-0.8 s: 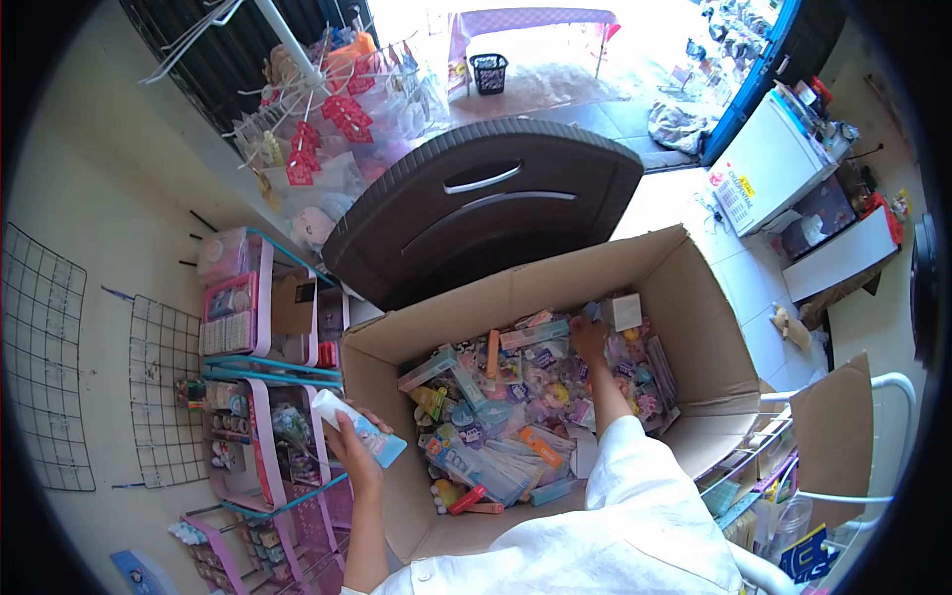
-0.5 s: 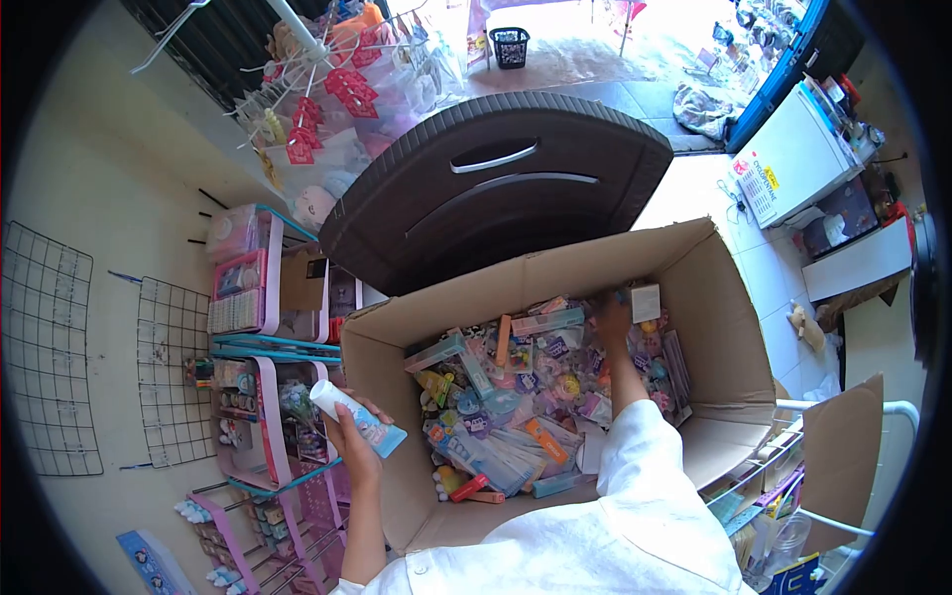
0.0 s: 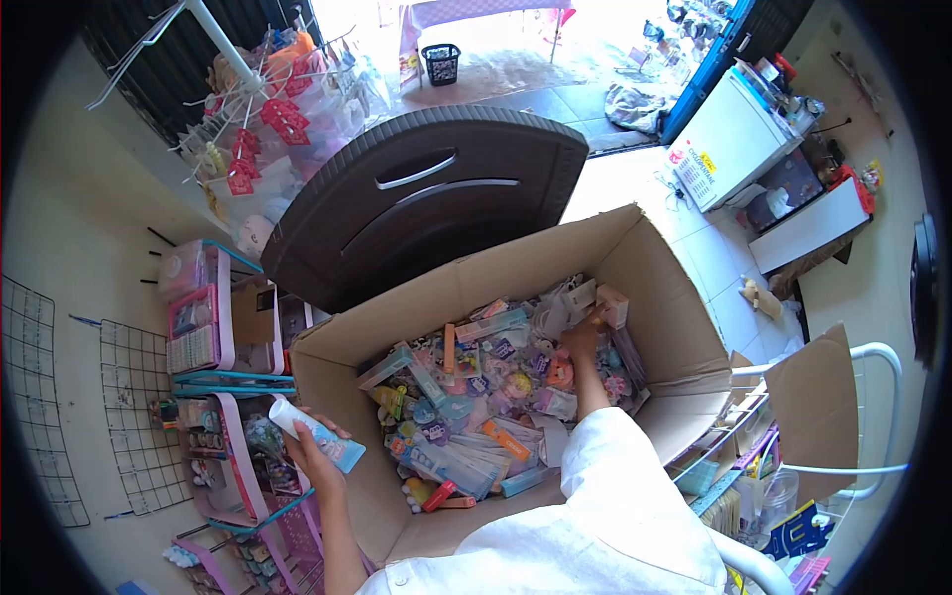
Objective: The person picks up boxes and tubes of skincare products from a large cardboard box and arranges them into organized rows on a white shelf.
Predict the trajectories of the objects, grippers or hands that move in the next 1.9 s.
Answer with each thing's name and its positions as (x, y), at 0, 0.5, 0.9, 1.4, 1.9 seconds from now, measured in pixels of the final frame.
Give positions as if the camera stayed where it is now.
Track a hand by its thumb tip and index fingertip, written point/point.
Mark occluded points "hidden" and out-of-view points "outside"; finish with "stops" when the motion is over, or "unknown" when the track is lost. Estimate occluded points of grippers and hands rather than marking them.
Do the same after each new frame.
light blue tube with white cap: (317, 434) (318, 436) (325, 445) (346, 454) (352, 441)
pink and blue skincare box: hidden hidden (571, 322) (366, 422) (358, 407)
left hand: (293, 420)/(305, 411) (294, 419)/(305, 411) (327, 423)/(316, 418) (365, 433)/(342, 430) (350, 420)/(339, 406)
right hand: (568, 333)/(609, 303) (553, 333)/(566, 307) (572, 300)/(561, 295) (342, 422)/(333, 398) (558, 278)/(567, 287)

